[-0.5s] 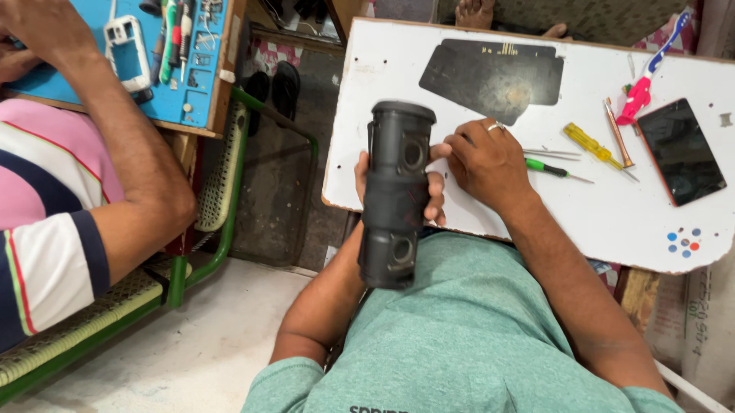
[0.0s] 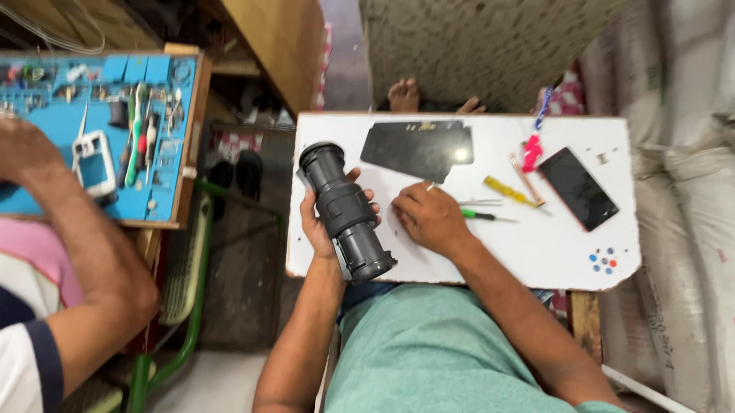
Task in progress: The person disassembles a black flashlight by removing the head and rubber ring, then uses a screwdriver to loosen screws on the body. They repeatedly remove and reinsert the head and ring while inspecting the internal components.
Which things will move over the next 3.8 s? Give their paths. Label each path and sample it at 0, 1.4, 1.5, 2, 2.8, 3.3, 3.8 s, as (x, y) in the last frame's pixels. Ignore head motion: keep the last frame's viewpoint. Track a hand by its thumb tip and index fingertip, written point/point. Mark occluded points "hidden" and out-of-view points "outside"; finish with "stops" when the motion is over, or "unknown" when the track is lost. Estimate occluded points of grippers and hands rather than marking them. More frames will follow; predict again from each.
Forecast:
black cylindrical flashlight: (346, 211) (439, 254) (435, 255) (403, 256) (400, 284) (416, 269) (382, 192)
white tabletop board: (462, 197) (462, 197) (462, 197) (462, 197) (477, 203) (466, 205) (452, 206)
left hand: (305, 188)/(357, 168) (380, 281)/(383, 274) (379, 283)/(377, 279) (328, 243)/(296, 215) (322, 243)/(290, 205) (399, 293)/(391, 239) (374, 221)/(363, 176)
right hand: (400, 212)/(396, 205) (500, 271)/(488, 237) (497, 272)/(485, 240) (468, 279)/(478, 244) (614, 246)/(626, 230) (619, 244)/(627, 230) (615, 249)/(624, 233)

